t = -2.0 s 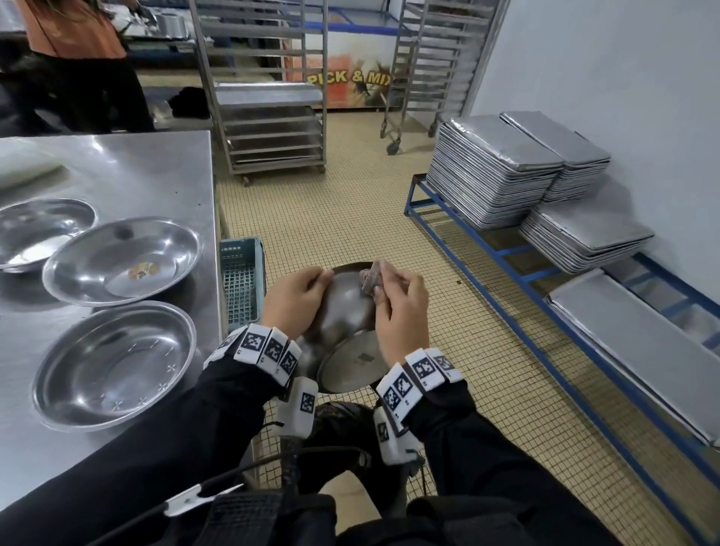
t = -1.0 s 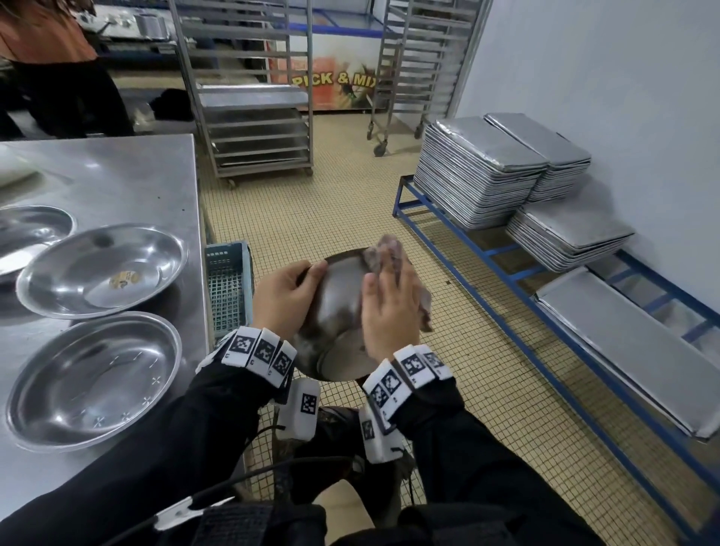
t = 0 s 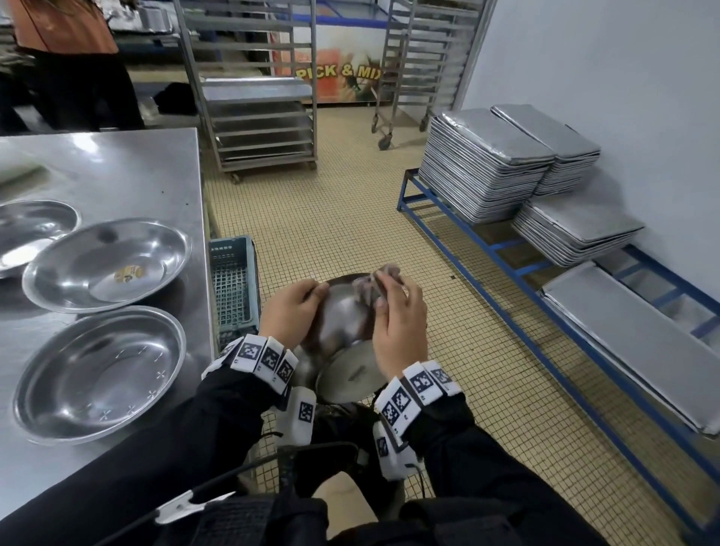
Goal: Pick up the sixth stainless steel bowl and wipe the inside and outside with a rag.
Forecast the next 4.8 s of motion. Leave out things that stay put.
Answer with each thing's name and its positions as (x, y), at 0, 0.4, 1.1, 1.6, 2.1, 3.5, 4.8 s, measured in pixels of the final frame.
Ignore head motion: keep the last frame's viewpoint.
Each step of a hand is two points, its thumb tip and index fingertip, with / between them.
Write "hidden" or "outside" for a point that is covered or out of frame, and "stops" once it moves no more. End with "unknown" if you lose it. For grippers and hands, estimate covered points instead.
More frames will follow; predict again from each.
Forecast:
large deep stainless steel bowl: (345, 335) (362, 323) (378, 305) (373, 230) (350, 234) (396, 266) (373, 230)
grey-purple rag: (379, 283) (414, 271) (420, 331) (422, 324) (423, 316) (409, 228) (371, 313)
left hand: (326, 284)/(324, 304) (328, 267)/(331, 288) (353, 289)/(335, 303) (330, 276)/(319, 245) (302, 277)/(306, 263) (344, 249)/(349, 258) (322, 229)/(315, 208)
right hand: (371, 303)/(374, 284) (418, 283)/(411, 283) (424, 257)/(410, 287) (406, 298)/(418, 289) (445, 291)/(434, 301) (406, 251)/(412, 237) (327, 276)/(317, 255)

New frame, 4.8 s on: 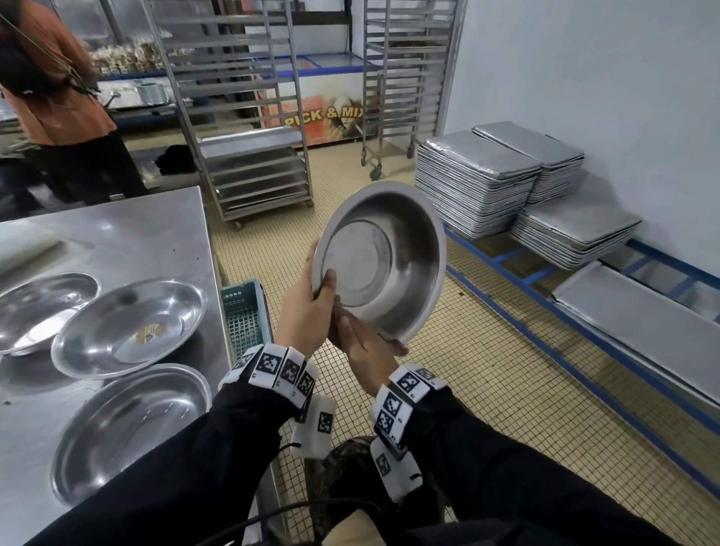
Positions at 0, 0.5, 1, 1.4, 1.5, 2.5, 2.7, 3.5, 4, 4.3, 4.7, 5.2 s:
large deep stainless steel bowl: (379, 263) (377, 234) (389, 263) (374, 282) (369, 261) (361, 281) (344, 277) (359, 288) (324, 249) (308, 208) (305, 252) (336, 288)
grey-purple rag: (388, 343) (365, 300) (456, 255) (458, 269) (455, 274) (322, 313) (380, 298) (444, 259) (418, 266) (403, 258) (376, 308) (323, 337)
left hand: (332, 269)/(322, 250) (329, 246)/(330, 238) (335, 266)/(344, 258) (320, 286)/(314, 271) (328, 296)/(312, 270) (301, 278)/(306, 282) (287, 273)/(294, 284) (303, 290)/(311, 298) (292, 292)/(253, 270) (315, 293)/(299, 277) (273, 298)/(267, 279) (290, 308)/(293, 299)
right hand: (342, 313)/(329, 294) (355, 308)/(349, 286) (429, 275)/(461, 251) (442, 274)/(453, 278) (440, 275)/(448, 277) (315, 335)/(311, 308) (362, 320)/(367, 292) (433, 268)/(447, 257) (405, 271)/(410, 276) (394, 259)/(394, 258) (375, 298)/(374, 311) (309, 361)/(303, 334)

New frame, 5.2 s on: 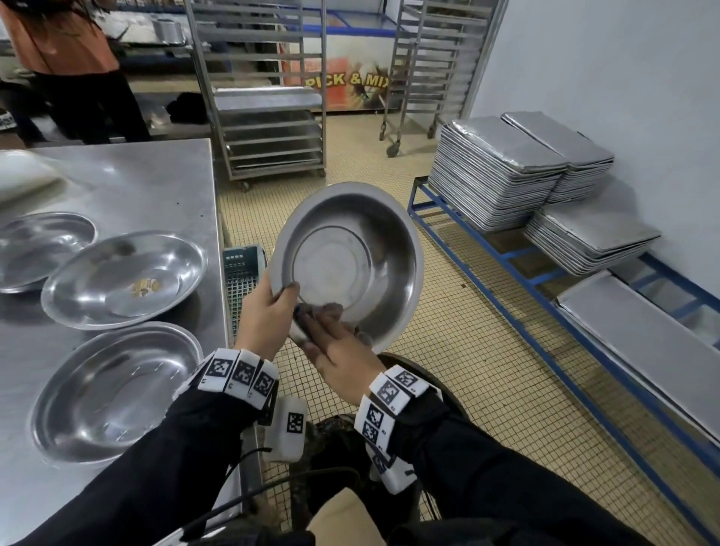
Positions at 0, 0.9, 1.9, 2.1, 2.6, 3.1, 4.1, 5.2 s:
large deep stainless steel bowl: (347, 268) (359, 240) (317, 216) (317, 237) (336, 244) (325, 228) (361, 211) (367, 277)
grey-purple rag: (326, 317) (445, 237) (410, 281) (372, 278) (361, 272) (379, 279) (389, 319) (361, 307)
left hand: (295, 283)/(300, 274) (297, 276)/(306, 277) (282, 277)/(276, 259) (274, 283)/(270, 262) (282, 272)/(285, 258) (274, 269)/(280, 255) (332, 268)/(293, 233) (308, 278)/(315, 284)
right hand: (309, 341)/(305, 311) (406, 262)/(442, 233) (425, 266)/(414, 267) (377, 273)/(371, 281) (344, 299)/(346, 275) (355, 304)/(358, 277) (425, 259)/(432, 266) (354, 331)/(350, 306)

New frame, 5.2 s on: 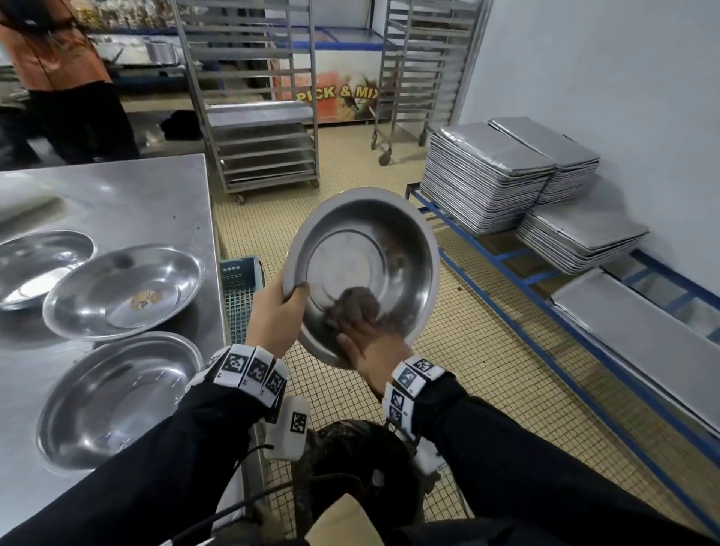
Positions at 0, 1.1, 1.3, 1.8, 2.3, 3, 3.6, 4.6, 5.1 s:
large deep stainless steel bowl: (360, 277) (355, 284) (353, 282) (356, 275) (351, 253) (350, 238) (352, 231) (336, 240) (368, 228)
grey-purple rag: (356, 307) (429, 251) (430, 261) (436, 263) (423, 268) (429, 257) (428, 258) (423, 243) (438, 259)
left hand: (303, 281)/(310, 285) (298, 286)/(307, 285) (295, 288)/(301, 283) (298, 284)/(316, 288) (309, 277)/(316, 284) (281, 261)/(306, 259) (327, 280)/(337, 286) (268, 236)/(292, 236) (319, 249)/(320, 251)
right hand: (350, 330)/(345, 307) (431, 260)/(441, 251) (429, 270)/(438, 275) (429, 275)/(434, 270) (418, 280)/(423, 271) (422, 265)/(427, 260) (422, 262)/(429, 262) (418, 247)/(423, 245) (427, 272)/(435, 264)

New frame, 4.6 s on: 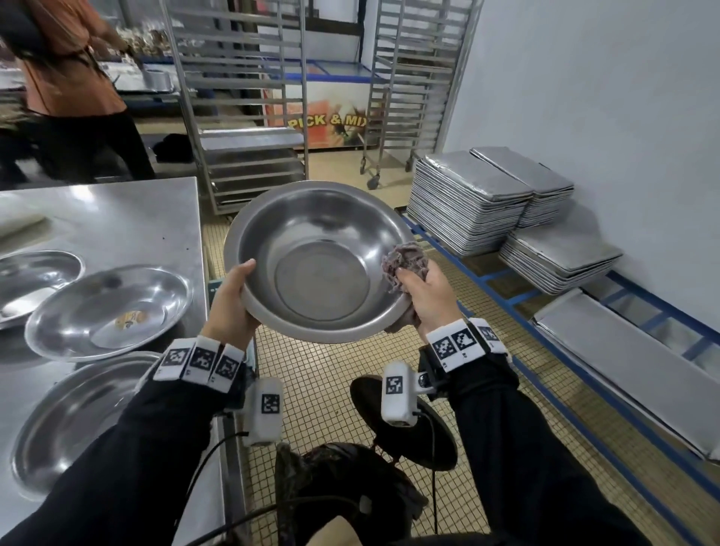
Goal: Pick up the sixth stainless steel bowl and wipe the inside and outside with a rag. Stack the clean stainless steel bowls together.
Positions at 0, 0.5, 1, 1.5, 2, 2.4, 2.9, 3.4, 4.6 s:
large deep stainless steel bowl: (322, 261) (352, 250) (329, 256) (334, 292) (357, 304) (173, 405) outside outside outside
grey-purple rag: (404, 265) (419, 280) (406, 271) (420, 300) (444, 338) (307, 385) (29, 500) (20, 490) hidden
left hand: (257, 258)/(280, 257) (305, 270)/(307, 272) (288, 287)/(308, 294) (267, 279)/(292, 284) (295, 342)/(306, 340) (100, 515)/(76, 478) outside outside outside
right hand: (399, 269)/(404, 266) (408, 292)/(416, 284) (399, 278)/(408, 276) (412, 316)/(415, 309) (430, 360)/(449, 348) (293, 431)/(308, 400) outside outside outside

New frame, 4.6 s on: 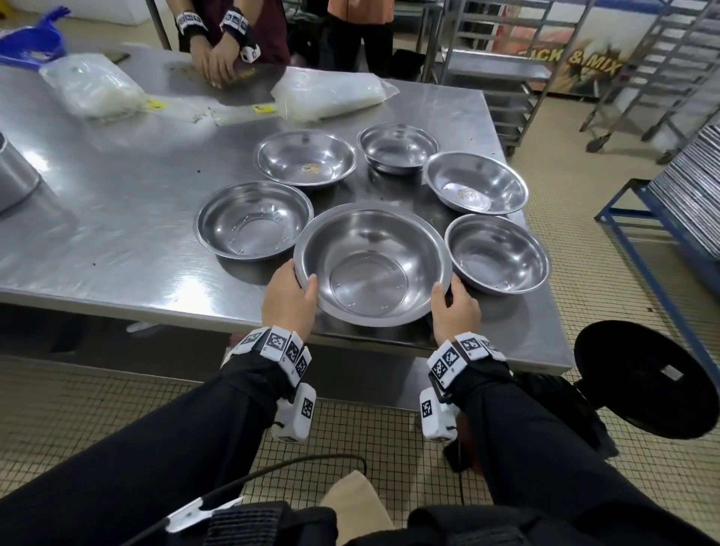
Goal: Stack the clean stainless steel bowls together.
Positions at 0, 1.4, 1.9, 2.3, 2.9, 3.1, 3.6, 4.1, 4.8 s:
large deep stainless steel bowl: (372, 263) (399, 258) (399, 258) (399, 258) hidden hidden hidden hidden hidden
wide steel bowl with yellow sticker: (476, 182) (472, 186) (470, 175) (451, 184) (383, 250) (377, 256) (380, 281) stops
shallow steel bowl with yellow sticker: (305, 159) (305, 159) (305, 159) (305, 159) (305, 159) (305, 159) (305, 159) (308, 159) (316, 123)
left hand: (312, 272)/(308, 268) (435, 179)/(436, 179) (438, 173)/(436, 175) (409, 182)/(403, 187) (326, 264)/(316, 273) (322, 271)/(316, 271) (295, 203)/(289, 211) (274, 163)/(253, 163) (280, 132)/(276, 132)
right hand: (439, 283)/(445, 270) (524, 199)/(524, 204) (525, 194)/(522, 199) (523, 206)/(520, 208) (454, 269)/(452, 268) (447, 270)/(450, 268) (395, 191)/(389, 182) (357, 158)/(359, 153) (361, 133)/(368, 146)

